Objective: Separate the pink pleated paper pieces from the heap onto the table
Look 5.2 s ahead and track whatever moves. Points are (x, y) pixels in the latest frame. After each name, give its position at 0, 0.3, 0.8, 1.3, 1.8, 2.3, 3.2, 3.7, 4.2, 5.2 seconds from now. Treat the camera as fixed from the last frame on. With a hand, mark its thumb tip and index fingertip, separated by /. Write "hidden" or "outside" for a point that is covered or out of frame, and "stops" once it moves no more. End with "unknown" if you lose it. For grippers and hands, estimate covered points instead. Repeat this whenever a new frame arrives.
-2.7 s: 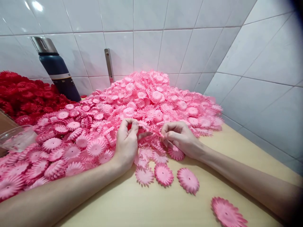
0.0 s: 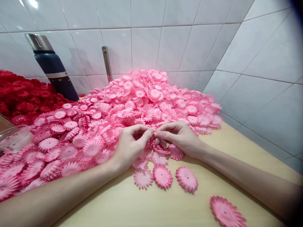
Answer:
left hand: (156, 130)/(157, 133) (159, 132)/(155, 133) (157, 133)/(158, 136) (154, 131)/(156, 135) (153, 136)/(159, 140) (154, 134)/(160, 139) (154, 136)/(160, 141) (152, 137)/(156, 142) (149, 128)/(150, 132) (136, 119)/(137, 125)
right hand: (156, 134)/(154, 138) (156, 133)/(155, 139) (155, 135)/(154, 140) (155, 134)/(153, 139) (154, 135)/(153, 141) (155, 136)/(154, 141) (154, 138)/(155, 142) (154, 137)/(154, 142) (158, 134)/(161, 139) (161, 134)/(162, 138)

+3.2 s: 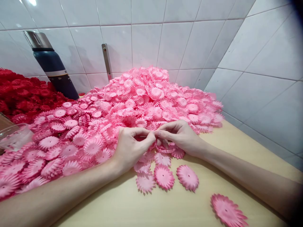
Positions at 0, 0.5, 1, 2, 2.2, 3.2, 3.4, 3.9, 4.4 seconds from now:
pink pleated paper flower stack: (156, 135) (155, 135) (155, 132) (161, 133) (154, 131) (152, 129) stops
left hand: (154, 134)/(161, 139) (153, 136)/(157, 141) (149, 127)/(151, 131) (137, 118)/(137, 123) (148, 123)/(146, 128) (142, 119)/(139, 122) (149, 125)/(148, 122) (148, 127)/(151, 129) (153, 128)/(153, 127)
right hand: (155, 136)/(155, 140) (155, 136)/(155, 141) (159, 132)/(162, 137) (161, 133)/(162, 137) (160, 129)/(158, 135) (157, 131)/(161, 135) (155, 133)/(156, 129) (155, 131)/(152, 126) (156, 132)/(153, 123)

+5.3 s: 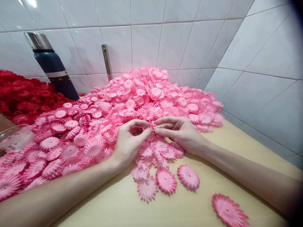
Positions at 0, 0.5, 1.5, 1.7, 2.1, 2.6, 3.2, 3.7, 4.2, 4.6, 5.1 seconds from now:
dark-edged pink pleated paper flower stack: (166, 180) (166, 180) (166, 180) (167, 199) (164, 127) (164, 124) (164, 134) (164, 135) (163, 129) (163, 131) (160, 131)
left hand: (155, 129)/(152, 126) (156, 130)/(152, 127) (145, 127)/(156, 125) (145, 127)/(154, 126) (163, 138)/(159, 118) (164, 140)/(163, 125) (164, 141)/(164, 127) (165, 141)/(164, 127) (159, 130)/(151, 121) (163, 134)/(159, 133) (161, 132)/(155, 125)
right hand: (158, 132)/(155, 124) (157, 135)/(158, 127) (170, 195)/(178, 193) (184, 200)/(191, 216) (169, 124)/(170, 128) (172, 125)/(170, 125) (168, 136)/(167, 129) (167, 135)/(169, 130) (168, 132)/(171, 129) (167, 136)/(171, 131) (167, 138)/(169, 133)

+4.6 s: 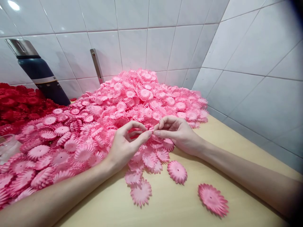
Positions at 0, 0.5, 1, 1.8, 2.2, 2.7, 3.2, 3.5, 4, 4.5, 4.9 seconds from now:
left hand: (152, 134)/(148, 133) (150, 132)/(144, 125) (155, 141)/(152, 129) (155, 141)/(153, 131) (154, 137)/(154, 129) (147, 136)/(149, 132) (149, 132)/(150, 134) (144, 128)/(144, 129) (150, 134)/(152, 134) (144, 127)/(145, 130) (147, 133)/(151, 132)
right hand: (156, 135)/(160, 130) (155, 137)/(158, 132) (155, 136)/(157, 131) (156, 137)/(158, 131) (155, 136)/(158, 131) (155, 136)/(158, 132) (155, 136)/(158, 133) (157, 133)/(155, 130) (151, 138)/(156, 133) (153, 135)/(158, 136) (154, 136)/(161, 133)

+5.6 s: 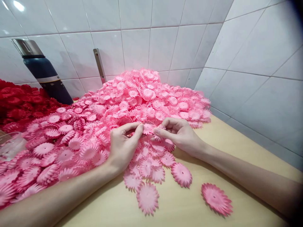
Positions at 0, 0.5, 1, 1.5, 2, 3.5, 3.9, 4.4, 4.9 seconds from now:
left hand: (145, 127)/(147, 126) (141, 123)/(142, 124) (145, 127)/(150, 125) (151, 135)/(157, 129) (153, 135)/(156, 130) (155, 141)/(155, 127) (153, 131)/(150, 124) (148, 122)/(146, 121) (138, 118)/(140, 124)
right hand: (153, 134)/(161, 134) (160, 129)/(172, 132) (158, 131)/(164, 129) (156, 133)/(156, 132) (157, 136)/(171, 128) (151, 137)/(161, 137) (151, 132)/(164, 135) (151, 133)/(165, 136) (155, 130)/(166, 132)

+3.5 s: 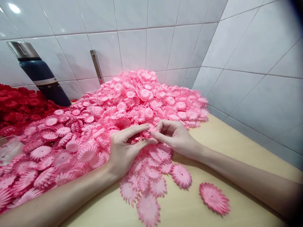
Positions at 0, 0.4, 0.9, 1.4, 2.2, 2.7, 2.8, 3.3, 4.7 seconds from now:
left hand: (153, 141)/(152, 127) (151, 131)/(147, 125) (145, 123)/(143, 122) (136, 119)/(138, 125) (156, 142)/(151, 128) (155, 141)/(152, 125) (154, 137)/(152, 125) (146, 132)/(145, 130) (141, 125)/(141, 127)
right hand: (149, 137)/(159, 137) (149, 133)/(162, 135) (149, 133)/(162, 136) (152, 130)/(163, 133) (155, 130)/(153, 136) (153, 132)/(154, 136) (154, 131)/(155, 136) (153, 133)/(153, 135) (150, 134)/(156, 135)

